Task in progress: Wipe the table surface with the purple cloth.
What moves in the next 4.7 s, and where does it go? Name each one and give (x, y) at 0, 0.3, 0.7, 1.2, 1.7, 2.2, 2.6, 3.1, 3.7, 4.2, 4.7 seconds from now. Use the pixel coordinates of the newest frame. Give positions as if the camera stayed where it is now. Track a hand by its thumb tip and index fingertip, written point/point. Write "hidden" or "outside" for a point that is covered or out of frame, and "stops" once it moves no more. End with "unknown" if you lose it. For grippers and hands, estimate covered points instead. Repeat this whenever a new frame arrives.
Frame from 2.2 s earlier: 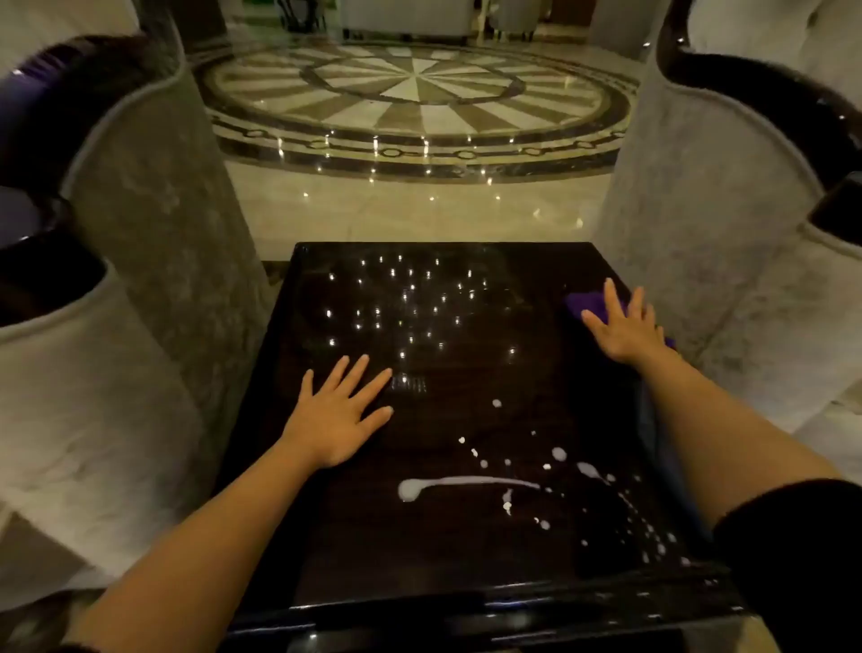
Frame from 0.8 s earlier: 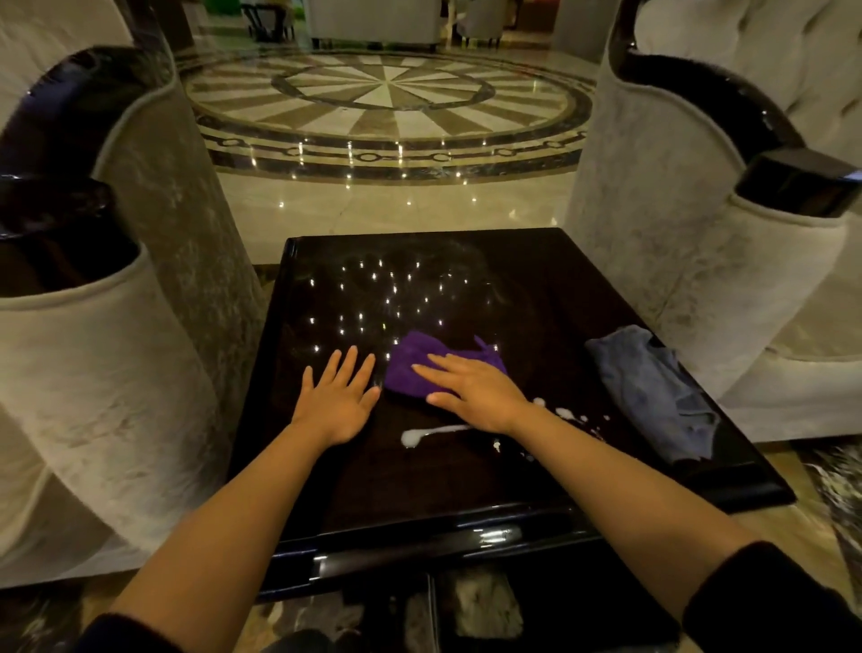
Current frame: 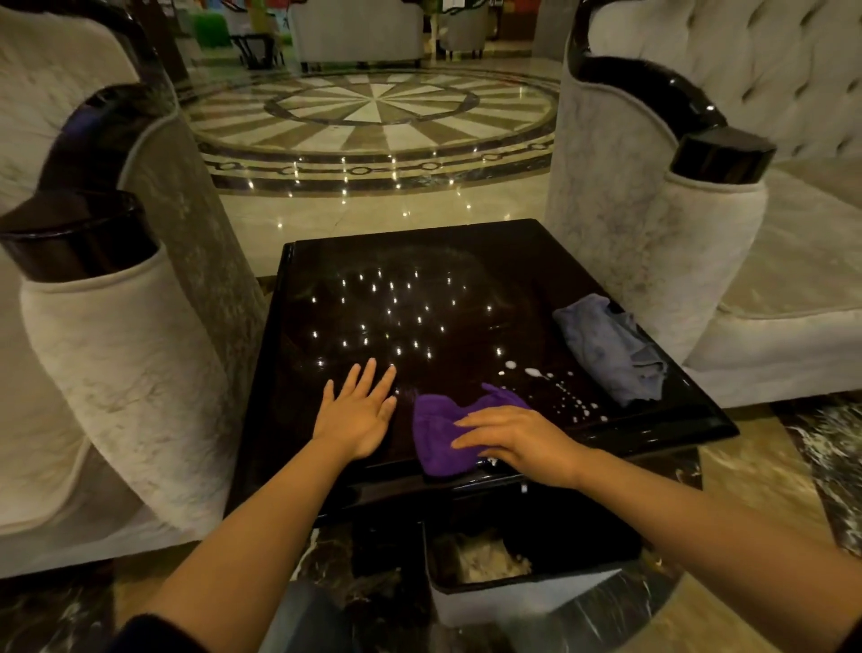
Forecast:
purple cloth: (458, 429) (514, 465) (507, 329) (506, 336) (488, 385) (497, 472) (562, 366) (562, 376) (481, 432) (491, 507) (490, 389)
right hand: (475, 451)/(452, 436) (527, 477)/(513, 473) (532, 350)/(513, 336) (519, 356)/(505, 338) (499, 402)/(481, 386) (521, 488)/(497, 474) (577, 379)/(566, 363) (564, 397)/(559, 370) (493, 459)/(463, 432) (511, 520)/(473, 516) (513, 417)/(478, 404)

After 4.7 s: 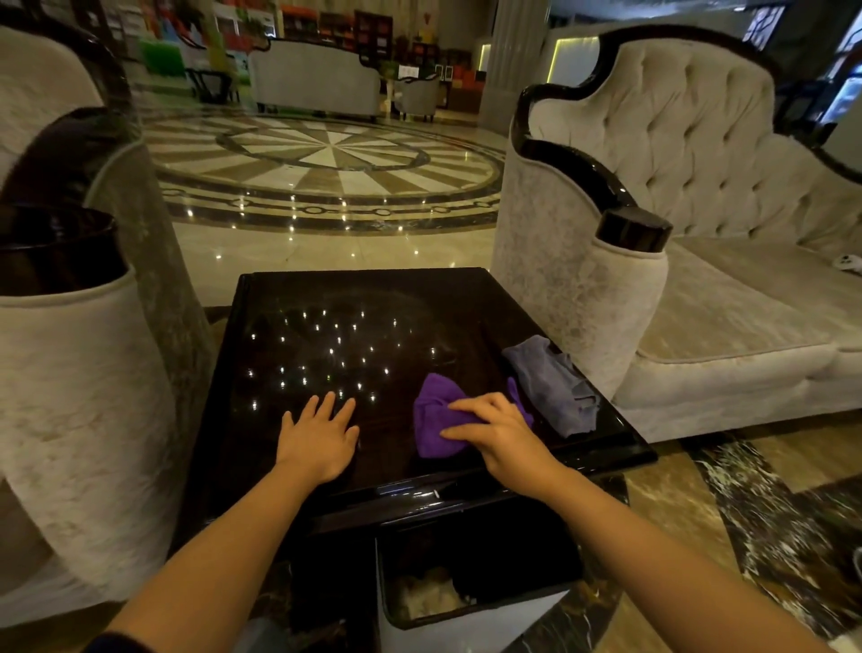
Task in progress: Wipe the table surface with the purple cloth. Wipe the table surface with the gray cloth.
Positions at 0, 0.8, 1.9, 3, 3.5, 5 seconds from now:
purple cloth: (453, 416) (492, 294) (500, 309) (497, 318) stops
gray cloth: (552, 384) (552, 384) (552, 384) (507, 367) (409, 366) (489, 379)
left hand: (355, 422)/(348, 393) (383, 356)/(376, 335) (381, 358)/(373, 339) (342, 415)/(333, 386) stops
right hand: (472, 444)/(440, 432) (496, 314)/(480, 294) (513, 329)/(517, 302) (483, 364)/(492, 343) (393, 383)/(379, 366) (500, 389)/(478, 375)

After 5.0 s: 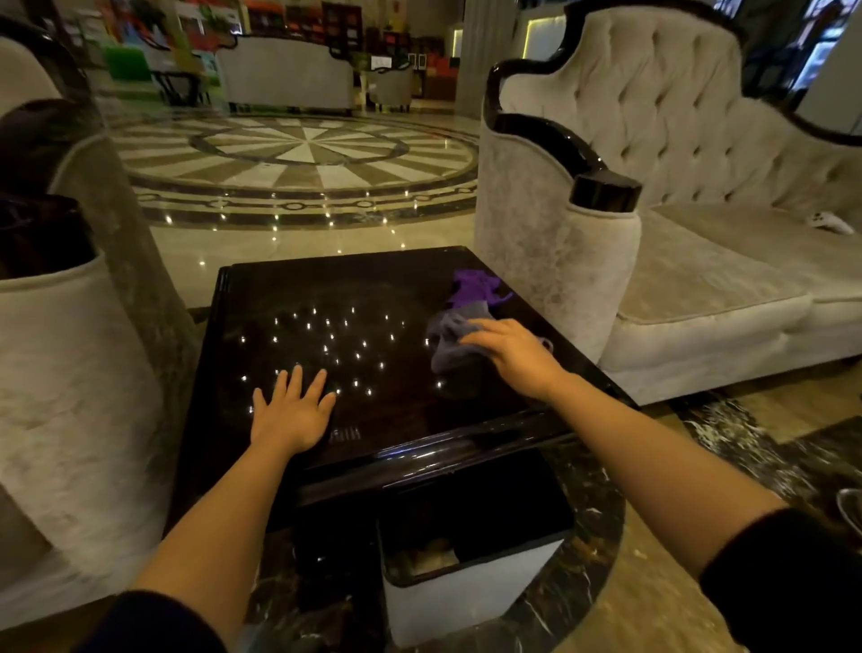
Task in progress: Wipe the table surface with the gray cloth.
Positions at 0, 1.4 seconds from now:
gray cloth: (467, 337) (450, 408)
right hand: (482, 351)/(460, 340) (436, 421)/(415, 403)

